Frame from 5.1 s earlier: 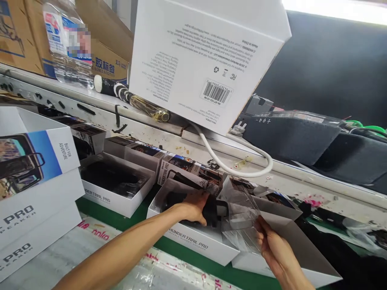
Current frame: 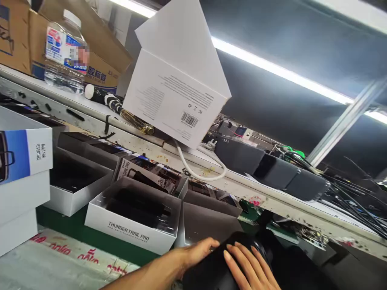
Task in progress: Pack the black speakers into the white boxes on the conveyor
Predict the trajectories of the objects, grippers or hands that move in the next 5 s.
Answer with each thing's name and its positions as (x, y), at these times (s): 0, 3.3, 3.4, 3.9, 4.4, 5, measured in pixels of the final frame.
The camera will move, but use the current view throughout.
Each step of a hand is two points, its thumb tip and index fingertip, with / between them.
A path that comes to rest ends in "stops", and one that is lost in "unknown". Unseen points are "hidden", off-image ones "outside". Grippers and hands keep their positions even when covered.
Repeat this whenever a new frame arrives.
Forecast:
black portable speaker: hidden (202, 230) (201, 228) (203, 225) (203, 218) (197, 221)
clear plastic insert: hidden (264, 252) (261, 250) (243, 234) (230, 234) (221, 231)

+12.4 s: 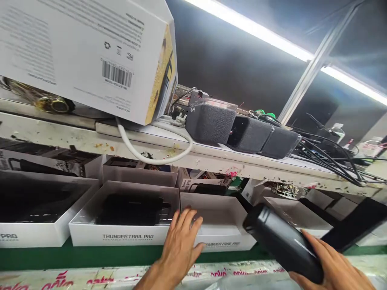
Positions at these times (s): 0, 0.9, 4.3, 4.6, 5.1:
black portable speaker: hidden hidden (200, 206) (192, 211) (188, 212)
clear plastic insert: hidden hidden (225, 209) (216, 216) (214, 217)
left hand: (200, 246)/(203, 224) (188, 236)/(190, 215) (196, 226)/(201, 194) (197, 222)/(200, 197) (165, 237)/(177, 216)

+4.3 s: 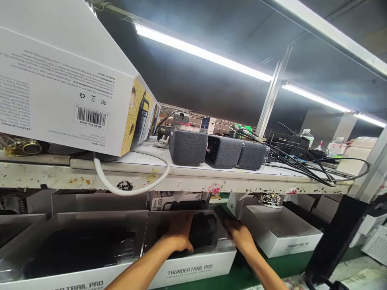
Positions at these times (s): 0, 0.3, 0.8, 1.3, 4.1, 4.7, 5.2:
black portable speaker: (193, 230) (185, 237) (151, 243) stops
black portable speaker: (227, 217) (227, 217) (227, 217) (232, 232) hidden outside (265, 274)
clear plastic insert: (221, 230) (212, 239) (187, 241) stops
open white box: (281, 230) (281, 230) (281, 230) (281, 230) (265, 232) (245, 240) (241, 238)
left hand: (193, 255)/(196, 215) (192, 250)/(194, 218) (157, 276)/(170, 246) (154, 272)/(167, 247) (155, 218)/(160, 206) (210, 271)/(215, 239) (227, 275)/(229, 245)
right hand: (226, 221)/(226, 226) (206, 241)/(208, 231) (231, 259)/(231, 244) (233, 252)/(236, 232) (258, 245)/(258, 242) (226, 254)/(222, 250) unknown

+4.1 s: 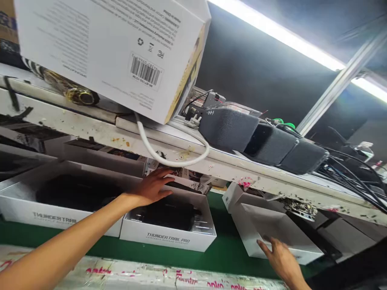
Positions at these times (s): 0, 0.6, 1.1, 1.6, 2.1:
black portable speaker: hidden outside (267, 268) (254, 243) (245, 224)
open white box: (275, 234) (256, 235) (252, 232) stops
left hand: (172, 191)/(177, 181) (215, 248)/(224, 224) (227, 256)/(234, 233) (221, 245)/(232, 235) (212, 243)/(229, 234)
right hand: (263, 242)/(263, 239) (230, 239)/(226, 235) unknown

